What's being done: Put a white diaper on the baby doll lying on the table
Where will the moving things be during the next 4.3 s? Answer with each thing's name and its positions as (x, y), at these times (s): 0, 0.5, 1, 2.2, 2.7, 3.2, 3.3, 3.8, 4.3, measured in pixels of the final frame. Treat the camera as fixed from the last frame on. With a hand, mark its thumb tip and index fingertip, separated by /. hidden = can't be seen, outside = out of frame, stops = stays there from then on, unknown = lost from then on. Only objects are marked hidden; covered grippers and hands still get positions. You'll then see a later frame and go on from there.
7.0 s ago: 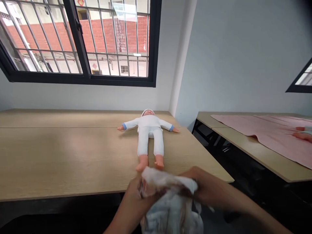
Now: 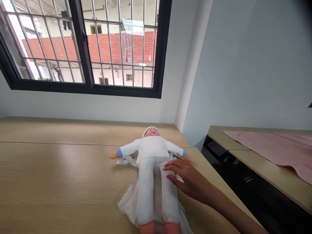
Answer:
white diaper: (157, 198) (157, 198) (157, 198) (160, 183) (157, 159) (155, 154) (155, 153) (156, 154) (148, 148)
baby doll in white outfit: (155, 162) (155, 162) (154, 164) (155, 161) (147, 144) stops
right hand: (170, 176)/(163, 172) (165, 175)/(160, 163) (163, 187)/(156, 175) (171, 184)/(172, 184) (169, 155)/(167, 159) (166, 149)/(165, 150) (166, 151)/(165, 151) (166, 151)/(163, 153) (158, 145)/(157, 147)

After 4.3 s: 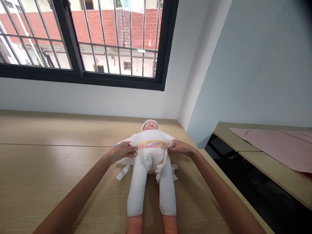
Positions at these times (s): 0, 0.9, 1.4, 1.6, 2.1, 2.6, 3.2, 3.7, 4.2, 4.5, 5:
white diaper: (152, 156) (153, 154) (150, 154) (150, 154) (150, 152) stops
left hand: (140, 148)/(138, 152) (144, 145)/(142, 148) (142, 143)/(136, 150) (140, 144)/(133, 149) (174, 166)/(173, 151) (172, 168)/(171, 154) (172, 168)/(170, 153) (171, 166)/(167, 157) (173, 166)/(170, 150) (176, 168)/(171, 154) (175, 167)/(169, 154)
right hand: (164, 152)/(161, 152) (164, 143)/(163, 146) (159, 143)/(159, 147) (162, 144)/(165, 149) (171, 177)/(173, 176) (171, 160)/(174, 156) (173, 163)/(174, 154) (169, 144)/(175, 139) (169, 144)/(175, 141) (166, 146)/(172, 142) (164, 146)/(170, 143)

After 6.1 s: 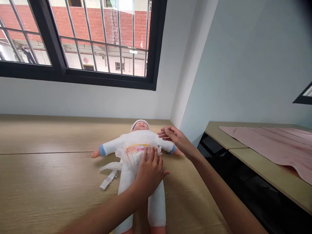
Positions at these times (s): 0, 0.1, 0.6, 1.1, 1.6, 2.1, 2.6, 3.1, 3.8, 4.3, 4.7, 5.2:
white diaper: (138, 157) (138, 157) (140, 160) (137, 161) (135, 159) (140, 160) (146, 161) stops
left hand: (168, 171)/(160, 155) (168, 172)/(160, 155) (118, 162)/(113, 160) (108, 179)/(113, 170) (107, 157)/(102, 158) (127, 156)/(120, 160) (144, 149)/(134, 157) (142, 150)/(139, 154) (143, 153)/(136, 150) (140, 154)/(141, 153) (140, 154)/(139, 151) (141, 156)/(137, 152)
right hand: (164, 127)/(162, 132) (165, 127)/(163, 131) (156, 145)/(155, 148) (144, 180)/(132, 167) (140, 176)/(131, 163) (101, 198)/(116, 163) outside/(97, 216) (147, 150)/(149, 150) (144, 150)/(149, 149) (147, 152)/(143, 154) (147, 150)/(143, 149) (155, 150)/(150, 148)

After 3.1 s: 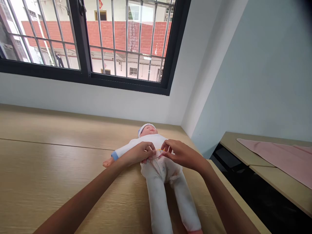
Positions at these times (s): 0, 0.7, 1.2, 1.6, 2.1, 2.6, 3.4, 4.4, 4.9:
left hand: (158, 152)/(154, 157) (158, 155)/(151, 152) (155, 156)/(155, 155) (155, 156)/(153, 153) (155, 159)/(151, 154) (154, 162)/(148, 157) (154, 159)/(149, 158) (154, 153)/(148, 153) (152, 157)/(142, 157)
right hand: (162, 154)/(163, 153) (159, 153)/(163, 152) (162, 155)/(157, 157) (161, 154)/(157, 152) (169, 154)/(164, 151) (165, 156)/(166, 155) (161, 152)/(165, 154) (162, 149)/(167, 152) (165, 154)/(170, 157)

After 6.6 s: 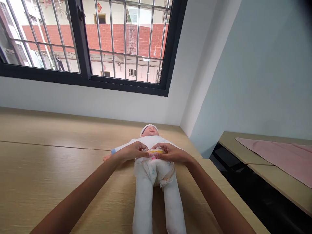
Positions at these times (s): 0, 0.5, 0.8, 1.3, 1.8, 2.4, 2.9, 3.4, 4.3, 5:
left hand: (154, 157)/(141, 155) (154, 154)/(143, 156) (153, 152)/(150, 153) (153, 159)/(154, 158) (155, 156)/(153, 156) stops
right hand: (154, 155)/(153, 154) (157, 158)/(153, 151) (161, 154)/(160, 154) (161, 157)/(157, 160) (158, 155)/(157, 153) (162, 155)/(159, 151) (158, 156)/(157, 150) (162, 157)/(162, 151) (163, 155)/(166, 149) (161, 155)/(166, 149)

